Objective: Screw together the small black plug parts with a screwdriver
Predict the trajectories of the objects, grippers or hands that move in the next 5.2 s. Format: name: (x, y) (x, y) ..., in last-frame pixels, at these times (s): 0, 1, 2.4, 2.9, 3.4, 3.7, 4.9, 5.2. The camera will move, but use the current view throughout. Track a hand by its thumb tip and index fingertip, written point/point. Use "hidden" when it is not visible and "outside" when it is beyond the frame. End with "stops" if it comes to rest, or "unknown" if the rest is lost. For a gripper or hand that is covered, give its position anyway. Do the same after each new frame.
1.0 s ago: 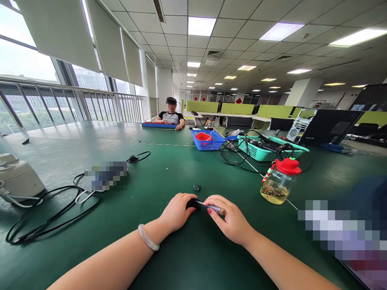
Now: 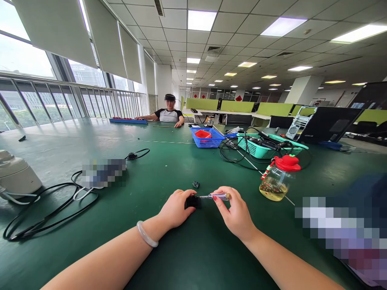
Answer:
small clear-handled screwdriver: (215, 196) (215, 202) (202, 221) (211, 205) (209, 203) (215, 204) (213, 190) (212, 191)
left hand: (192, 209)/(196, 195) (192, 209)/(197, 195) (193, 211)/(199, 195) (195, 211)/(198, 195) (191, 204)/(198, 193) (187, 199)/(197, 189) (195, 210)/(202, 196) (195, 209)/(200, 196)
right hand: (217, 196)/(216, 195) (215, 201)/(213, 202) (196, 225)/(198, 221) (212, 206)/(208, 202) (208, 204)/(204, 201) (215, 205)/(211, 202) (215, 195)/(209, 187) (214, 195)/(209, 188)

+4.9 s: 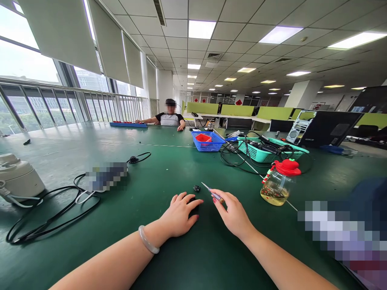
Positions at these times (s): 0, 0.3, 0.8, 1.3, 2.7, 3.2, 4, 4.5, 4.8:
small clear-handled screwdriver: (213, 194) (213, 194) (212, 194) (210, 197) (204, 207) (210, 203) (213, 207) (210, 209) (207, 201)
black plug housing: (192, 204) (189, 200) (184, 199) (185, 199) (183, 200) (185, 199) stops
left hand: (196, 214)/(202, 200) (196, 213)/(200, 200) (189, 204)/(188, 191) (188, 203)/(187, 194) (186, 202)/(184, 196) (187, 201)/(188, 196) stops
right hand: (216, 198)/(210, 191) (215, 199)/(209, 192) (215, 198)/(210, 192) (212, 201)/(207, 195) (208, 212)/(201, 207) (212, 206)/(206, 204) (211, 209)/(210, 211) (206, 209)/(205, 214) (203, 202)/(202, 205)

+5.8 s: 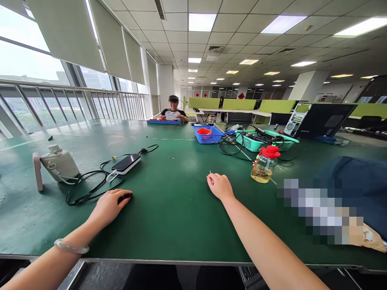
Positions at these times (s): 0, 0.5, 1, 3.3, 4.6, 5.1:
black plug housing: (125, 197) (112, 186) (107, 198) (108, 198) hidden hidden
black plug housing: hidden hidden hidden (92, 206) (120, 191) (190, 177)
left hand: (130, 197)/(132, 193) (115, 186)/(115, 183) (102, 187)/(103, 186) (93, 206)/(89, 203) (123, 190)/(124, 188) (190, 180)/(192, 176)
right hand: (209, 176)/(209, 181) (210, 176)/(209, 181) (211, 176)/(210, 180) (212, 175)/(210, 179) (211, 175)/(209, 179) (213, 174)/(210, 173)

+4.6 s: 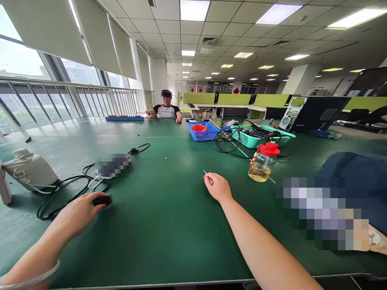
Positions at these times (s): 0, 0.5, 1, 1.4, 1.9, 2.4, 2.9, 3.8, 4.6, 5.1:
small clear-handled screwdriver: (208, 176) (210, 173) (195, 187) (201, 182) (203, 182) (203, 184) (199, 186) (190, 196) (197, 189) (203, 182)
black plug housing: (102, 201) (184, 180) (183, 180) (186, 179) stops
left hand: (106, 200)/(108, 196) (184, 183)/(185, 179) (184, 183)/(186, 173) (182, 181)/(187, 175) (180, 175)/(183, 174) (185, 184)/(186, 172) (185, 183)/(184, 177) stops
right hand: (207, 177)/(204, 181) (209, 175)/(205, 174) (193, 187)/(190, 189) (200, 179)/(197, 187) (201, 178)/(199, 183) (198, 182)/(196, 185) (196, 185)/(193, 188) (186, 200)/(187, 199) (192, 189)/(192, 193) (199, 179)/(199, 183)

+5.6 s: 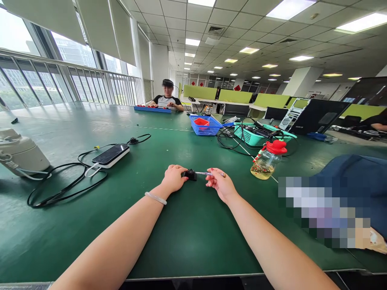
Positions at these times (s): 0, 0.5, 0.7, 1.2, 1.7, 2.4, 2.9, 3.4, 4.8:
right hand: (210, 168)/(208, 171) (217, 165)/(212, 169) (215, 165)/(214, 168) (216, 166)/(216, 168) (219, 168)/(216, 168) (217, 167)/(216, 170) (222, 163)/(221, 169) (204, 174)/(202, 176) (207, 174)/(205, 175)

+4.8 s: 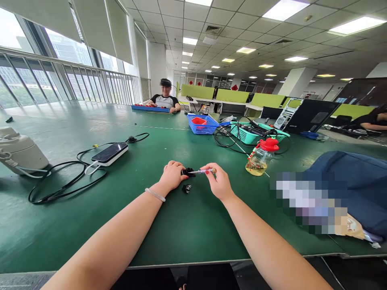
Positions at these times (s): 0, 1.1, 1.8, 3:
small clear-handled screwdriver: (203, 171) (207, 164) (210, 164) (217, 166)
black plug housing: (189, 172) (187, 170) (187, 170) (191, 181)
black rectangular plug frame: hidden (185, 163) (172, 170) hidden
left hand: (187, 176)/(186, 170) (181, 166)/(182, 161) (173, 173)/(168, 166) (197, 187)/(196, 178)
right hand: (204, 170)/(201, 170) (213, 163)/(210, 163) (217, 160)/(213, 163) (230, 158)/(225, 163)

